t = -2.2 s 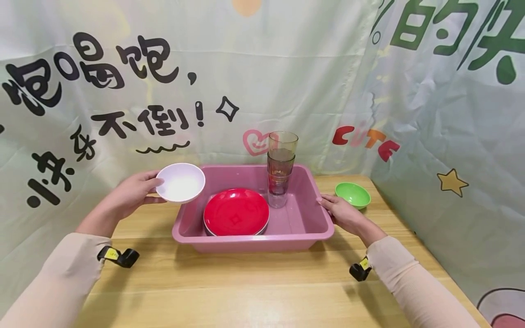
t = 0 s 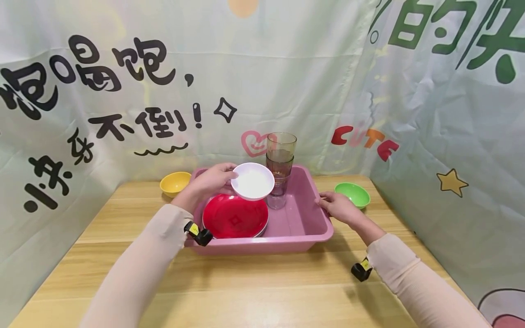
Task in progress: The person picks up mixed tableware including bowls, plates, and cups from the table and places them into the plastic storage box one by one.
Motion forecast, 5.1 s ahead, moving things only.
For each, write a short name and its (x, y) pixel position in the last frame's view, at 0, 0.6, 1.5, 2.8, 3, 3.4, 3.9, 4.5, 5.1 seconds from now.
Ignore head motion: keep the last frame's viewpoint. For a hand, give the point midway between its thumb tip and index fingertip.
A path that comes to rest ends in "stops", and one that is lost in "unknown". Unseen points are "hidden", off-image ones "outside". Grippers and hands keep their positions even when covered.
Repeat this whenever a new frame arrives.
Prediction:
white bowl: (253, 181) (267, 186) (278, 196) (284, 211) (284, 215) (286, 219) stops
left hand: (244, 174) (260, 177) (274, 185) (277, 205) (276, 208) (278, 212) (277, 206) (273, 202) (255, 191)
right hand: (320, 199) (312, 183) (295, 190) (303, 204) stops

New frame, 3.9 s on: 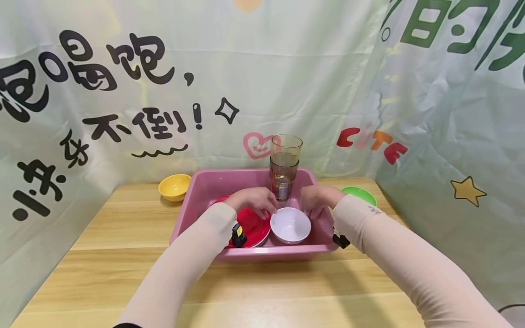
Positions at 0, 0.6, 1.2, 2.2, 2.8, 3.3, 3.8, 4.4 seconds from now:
left hand: (281, 212) (277, 208) (258, 197) (205, 181) (175, 178) (158, 182) (157, 189) (170, 191)

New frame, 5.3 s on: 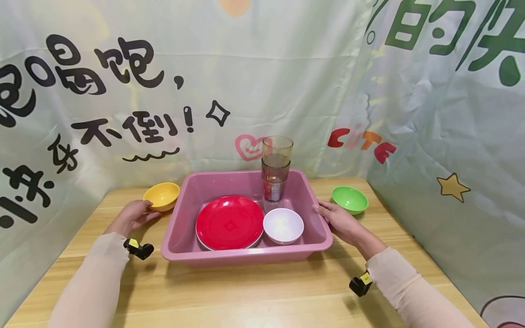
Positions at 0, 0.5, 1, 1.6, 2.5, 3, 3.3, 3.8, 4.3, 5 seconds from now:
yellow bowl: (162, 197) (153, 201) (149, 200) (147, 197) (166, 188) (188, 185) (204, 186) (223, 187) (237, 188) (251, 188)
left hand: (154, 205) (143, 210) (140, 207) (138, 201) (154, 187) (174, 181) (189, 181) (211, 181) (226, 182) (243, 182)

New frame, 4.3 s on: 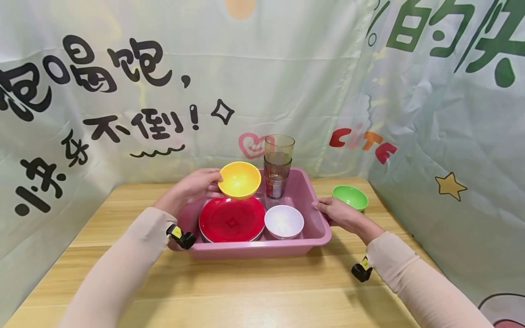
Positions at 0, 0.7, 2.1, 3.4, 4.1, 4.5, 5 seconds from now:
yellow bowl: (240, 180) (253, 182) (278, 198) (283, 211) (283, 218) stops
left hand: (230, 178) (245, 178) (270, 191) (274, 208) (273, 217) (273, 219) (273, 210)
right hand: (317, 206) (317, 204) (295, 191) (300, 205) (301, 213) stops

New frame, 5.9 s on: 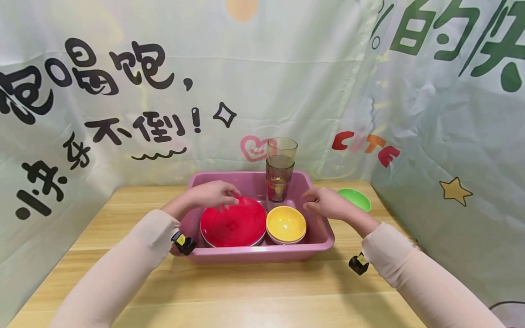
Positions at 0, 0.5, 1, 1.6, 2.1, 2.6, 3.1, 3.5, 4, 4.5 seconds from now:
left hand: (243, 202) (219, 202) (198, 200) (188, 203) stops
right hand: (308, 203) (316, 200) (330, 201) (345, 198) (363, 197) (372, 198) (376, 203) (377, 205) (373, 208) (373, 209)

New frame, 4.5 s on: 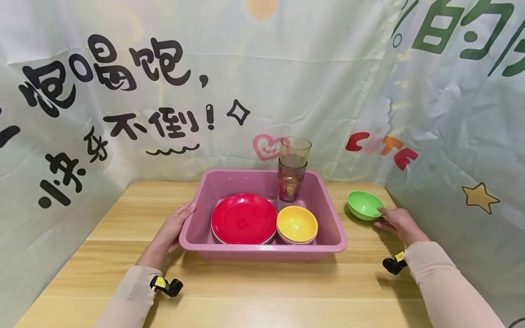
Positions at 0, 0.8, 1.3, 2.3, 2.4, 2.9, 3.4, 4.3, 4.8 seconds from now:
green bowl: (366, 205) (367, 207) (370, 208) (368, 201) (366, 200) (359, 199) (357, 201) (342, 204) (332, 208)
left hand: (200, 203) (200, 203) (199, 202) (201, 203) (201, 202) (201, 198) (212, 191) (255, 183) (275, 186)
right hand: (387, 213) (391, 214) (390, 216) (385, 200) (383, 198) (375, 195) (368, 193) (352, 193) (341, 198)

